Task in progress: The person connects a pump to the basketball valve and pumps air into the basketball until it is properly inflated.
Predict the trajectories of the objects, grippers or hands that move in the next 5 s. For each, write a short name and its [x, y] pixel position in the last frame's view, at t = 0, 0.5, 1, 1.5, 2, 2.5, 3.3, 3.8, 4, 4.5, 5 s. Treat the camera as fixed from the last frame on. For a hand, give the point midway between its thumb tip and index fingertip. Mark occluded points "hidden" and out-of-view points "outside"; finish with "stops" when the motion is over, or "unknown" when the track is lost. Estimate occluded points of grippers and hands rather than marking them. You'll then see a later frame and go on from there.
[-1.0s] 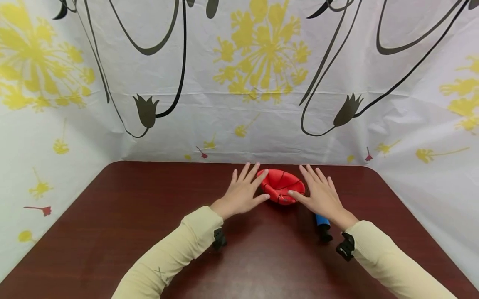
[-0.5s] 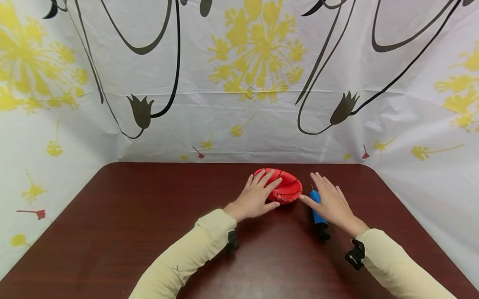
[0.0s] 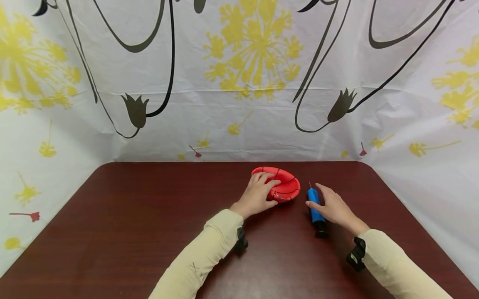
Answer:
red mini basketball: [277, 184] [277, 183] [275, 184] [273, 184] [274, 183] [275, 183] [258, 184] [250, 185] [247, 185] [241, 184] [240, 181]
blue hand pump: [316, 209] [316, 208] [316, 207] [315, 207] [321, 206] [323, 206] [315, 208] [310, 214] [309, 215] [300, 225] [290, 229]
left hand: [283, 192] [281, 196] [279, 197] [276, 198] [278, 195] [279, 189] [268, 194] [259, 200] [256, 200] stops
right hand: [316, 193] [318, 194] [316, 198] [316, 199] [322, 197] [323, 195] [309, 202] [302, 209] [298, 208] [286, 219] [275, 226]

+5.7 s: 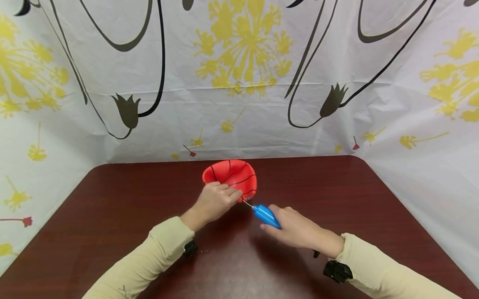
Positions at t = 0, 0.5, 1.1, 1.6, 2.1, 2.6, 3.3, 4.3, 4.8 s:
red mini basketball: [231, 179] [231, 179] [228, 181] [229, 184] [227, 182] [227, 183] [236, 188] [226, 187] [229, 183]
blue hand pump: [280, 226] [279, 228] [277, 228] [274, 228] [270, 226] [267, 225] [280, 227] [271, 226] [273, 224]
left hand: [244, 196] [245, 197] [246, 199] [246, 202] [246, 200] [247, 205] [249, 202] [243, 206] [247, 200]
right hand: [268, 223] [265, 227] [261, 223] [260, 225] [256, 224] [254, 225] [265, 227] [257, 226] [260, 223]

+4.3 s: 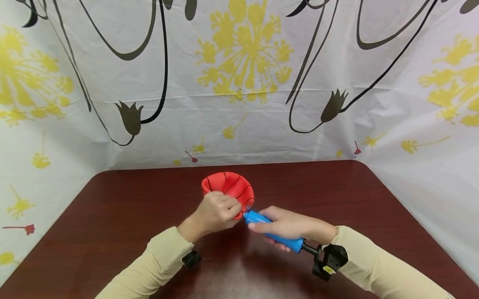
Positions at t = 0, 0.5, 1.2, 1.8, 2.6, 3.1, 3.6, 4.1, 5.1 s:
red mini basketball: [228, 192] [230, 188] [212, 182] [202, 176] [185, 188] [185, 187] [174, 186] [183, 186] [174, 185]
blue hand pump: [274, 232] [275, 229] [259, 210] [249, 200] [233, 202] [228, 206] [215, 207] [225, 205] [215, 202]
left hand: [245, 211] [249, 205] [231, 195] [255, 197] [243, 205] [237, 210] [225, 213] [235, 210] [228, 206]
right hand: [259, 232] [262, 229] [276, 225] [265, 215] [262, 206] [267, 219] [296, 238] [263, 219] [291, 225]

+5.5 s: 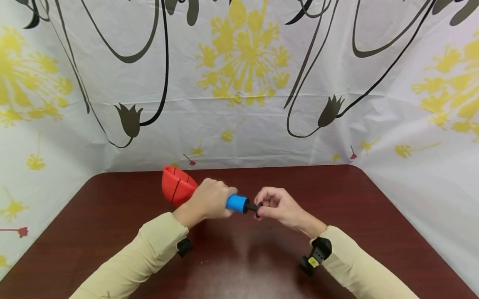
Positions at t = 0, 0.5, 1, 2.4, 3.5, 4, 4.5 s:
red mini basketball: [179, 186] [170, 192] [170, 195] [171, 197] [174, 197] [168, 198] [176, 203]
blue hand pump: [225, 200] [214, 207] [214, 207] [218, 214] [226, 211] [216, 208] [227, 216]
left hand: [234, 205] [226, 211] [225, 212] [227, 218] [235, 213] [230, 212] [235, 218]
right hand: [264, 212] [288, 227] [283, 226] [270, 236] [286, 230] [303, 231] [270, 231]

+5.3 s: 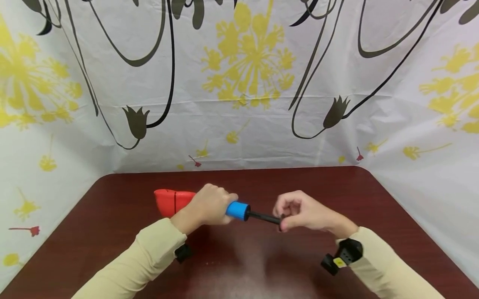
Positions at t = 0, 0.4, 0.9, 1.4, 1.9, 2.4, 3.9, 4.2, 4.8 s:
right hand: [286, 223] [286, 232] [297, 234] [278, 225] [279, 225] [306, 232] [309, 228] [274, 220] [292, 223]

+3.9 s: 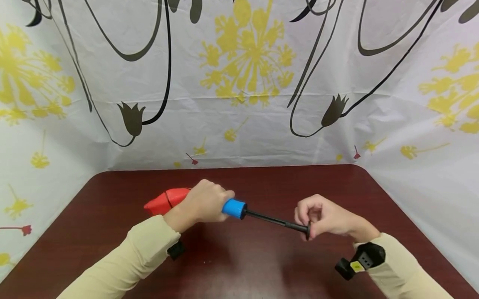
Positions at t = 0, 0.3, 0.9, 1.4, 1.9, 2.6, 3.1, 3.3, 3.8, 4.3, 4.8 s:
red mini basketball: [168, 202] [178, 200] [178, 203] [167, 201] [172, 197] [174, 202] [179, 212] [177, 213] [173, 208] [171, 210] [179, 208]
blue hand pump: [222, 205] [230, 204] [228, 206] [215, 203] [224, 205] [224, 207] [225, 213] [224, 214] [224, 207] [212, 201] [225, 204]
right hand: [308, 228] [272, 220] [291, 223] [301, 230] [279, 221] [274, 220] [270, 224] [270, 226] [279, 219] [297, 223] [270, 216]

